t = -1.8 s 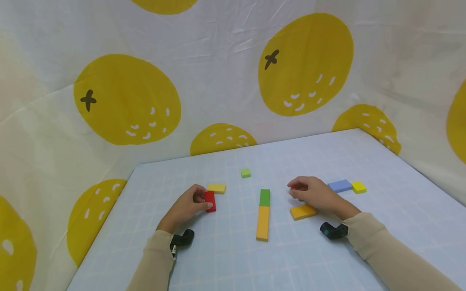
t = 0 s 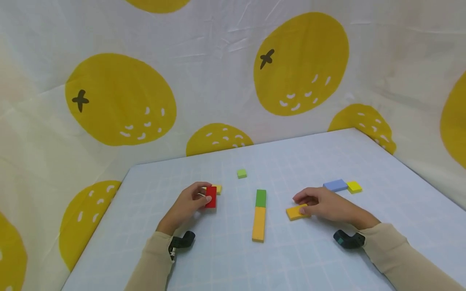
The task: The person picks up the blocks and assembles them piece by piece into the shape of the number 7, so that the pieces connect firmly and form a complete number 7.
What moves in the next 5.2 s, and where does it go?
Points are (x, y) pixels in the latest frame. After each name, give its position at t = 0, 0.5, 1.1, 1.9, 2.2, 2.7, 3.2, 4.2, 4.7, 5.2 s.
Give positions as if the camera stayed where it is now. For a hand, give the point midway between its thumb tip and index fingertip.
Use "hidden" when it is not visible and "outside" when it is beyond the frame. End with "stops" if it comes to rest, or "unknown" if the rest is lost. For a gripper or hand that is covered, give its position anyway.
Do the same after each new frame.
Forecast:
red block: (211, 197) (215, 197) (218, 194) (236, 192) (240, 189) (248, 183) (253, 179) (258, 178) stops
left hand: (210, 193) (213, 193) (217, 191) (235, 189) (240, 186) (248, 180) (253, 176) (257, 173) stops

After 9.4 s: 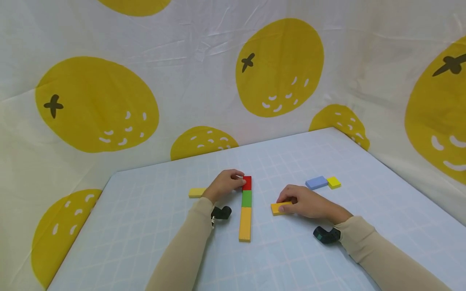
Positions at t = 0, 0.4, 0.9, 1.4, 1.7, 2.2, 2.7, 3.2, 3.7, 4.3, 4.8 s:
orange block: (282, 208) (281, 208) (282, 207) (282, 208) (282, 208) (282, 207) (283, 207) (283, 206) (283, 206) (276, 191) (266, 183)
left hand: (244, 180) (239, 177) (222, 175) (211, 177) (207, 178) (196, 178) (192, 185) (193, 190) stops
right hand: (279, 209) (279, 209) (279, 209) (278, 208) (279, 209) (278, 207) (278, 207) (278, 207) (278, 206) (269, 185) (260, 176)

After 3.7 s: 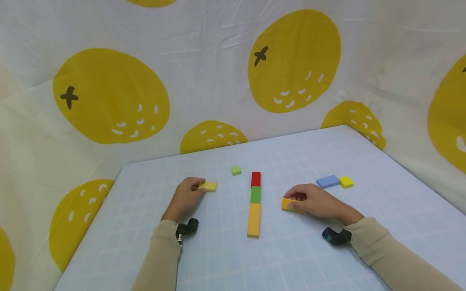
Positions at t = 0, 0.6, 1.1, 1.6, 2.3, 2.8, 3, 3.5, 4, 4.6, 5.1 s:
orange block: (293, 205) (286, 189) (276, 180) (273, 165) (267, 162) (263, 161) (261, 162) (259, 163) (257, 163) stops
right hand: (288, 204) (279, 183) (270, 173) (271, 159) (269, 157) (266, 157) (263, 157) (262, 157) (259, 158) stops

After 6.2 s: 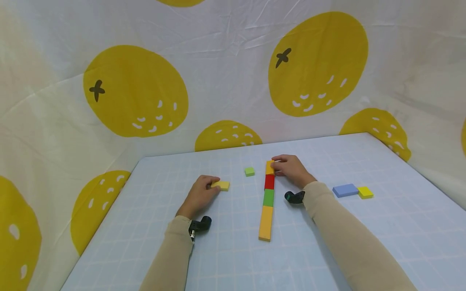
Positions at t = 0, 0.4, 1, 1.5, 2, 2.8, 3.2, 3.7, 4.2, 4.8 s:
right hand: (271, 163) (271, 164) (272, 165) (272, 166) (273, 166) (273, 166) (275, 169) (277, 179) (276, 185) (274, 189)

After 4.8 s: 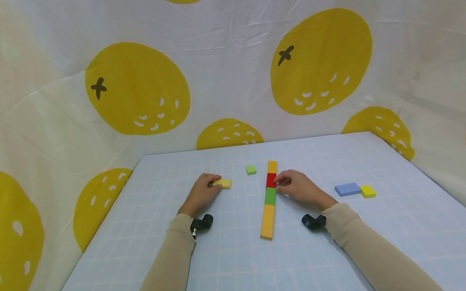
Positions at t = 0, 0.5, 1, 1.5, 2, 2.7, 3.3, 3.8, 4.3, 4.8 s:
right hand: (276, 187) (276, 187) (276, 188) (276, 188) (281, 187) (301, 180) (321, 176) (335, 172) (343, 171) (347, 174)

